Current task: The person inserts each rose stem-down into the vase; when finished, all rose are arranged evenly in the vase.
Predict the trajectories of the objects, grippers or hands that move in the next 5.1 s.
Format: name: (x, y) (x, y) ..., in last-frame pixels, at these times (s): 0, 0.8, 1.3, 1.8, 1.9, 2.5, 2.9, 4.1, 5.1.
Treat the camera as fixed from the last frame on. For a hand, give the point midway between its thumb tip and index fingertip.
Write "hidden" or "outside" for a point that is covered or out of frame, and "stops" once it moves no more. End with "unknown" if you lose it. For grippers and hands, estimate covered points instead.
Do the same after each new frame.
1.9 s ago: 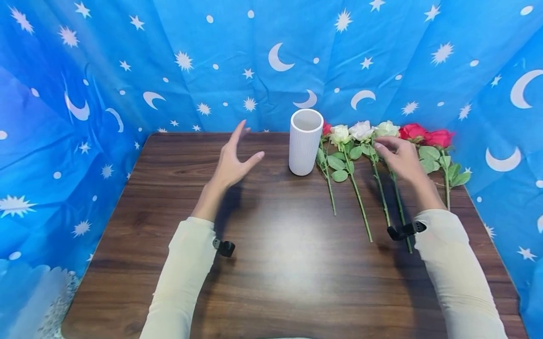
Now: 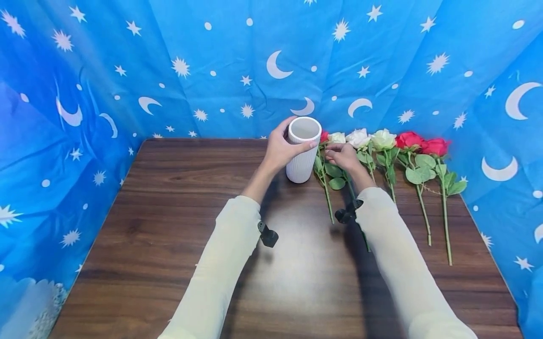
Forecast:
red rose: (323, 168) (323, 168) (318, 167) (318, 166) (318, 166) (318, 166) (320, 159) (340, 109) (368, 66)
right hand: (329, 149) (324, 150) (323, 158) (323, 154) (321, 152) (319, 155) (323, 145) (346, 97) (382, 44)

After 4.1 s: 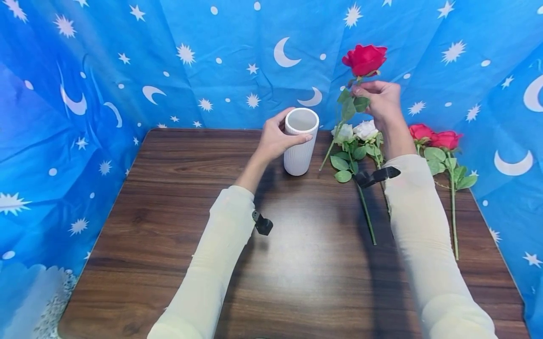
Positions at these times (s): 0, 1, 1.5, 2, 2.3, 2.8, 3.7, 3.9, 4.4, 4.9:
red rose: (350, 100) (383, 55) (388, 37) (365, 46) (352, 51) (332, 62) (312, 89) (310, 96) (309, 101) (311, 102)
right hand: (356, 88) (398, 30) outside unknown

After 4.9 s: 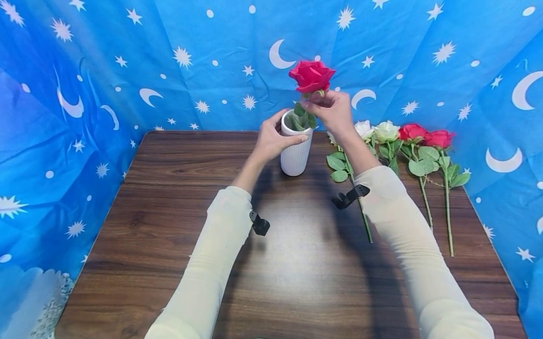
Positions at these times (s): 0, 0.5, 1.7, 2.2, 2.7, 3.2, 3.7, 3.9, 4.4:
right hand: (306, 101) (306, 104) (342, 113) (355, 119) (353, 131) (349, 141) (349, 147) (348, 151) (344, 153)

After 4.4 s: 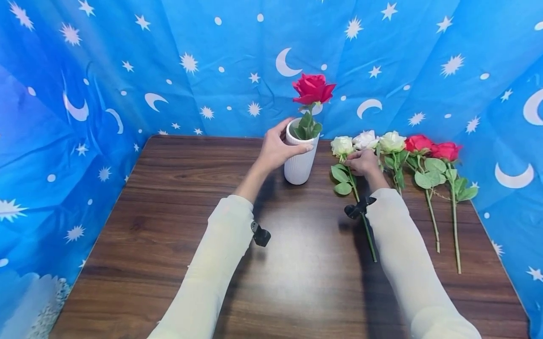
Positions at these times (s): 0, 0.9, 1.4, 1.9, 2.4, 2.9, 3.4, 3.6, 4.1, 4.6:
cream rose: (354, 186) (354, 175) (360, 167) (362, 157) (365, 146) (367, 130) (371, 114) (375, 104) (382, 84) (392, 69)
right hand: (348, 162) (348, 150) (355, 139) (359, 128) (365, 116) (373, 102) (380, 88) (386, 78) (398, 59) (417, 34)

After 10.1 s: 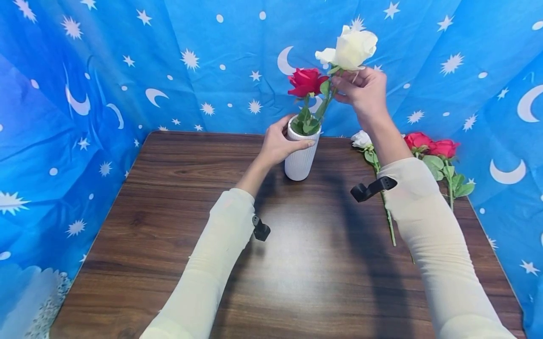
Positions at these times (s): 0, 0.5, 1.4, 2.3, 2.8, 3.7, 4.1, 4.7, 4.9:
right hand: (337, 76) (330, 90) (347, 101) (383, 119) (400, 128) (396, 143) (388, 147) (379, 153) (379, 156)

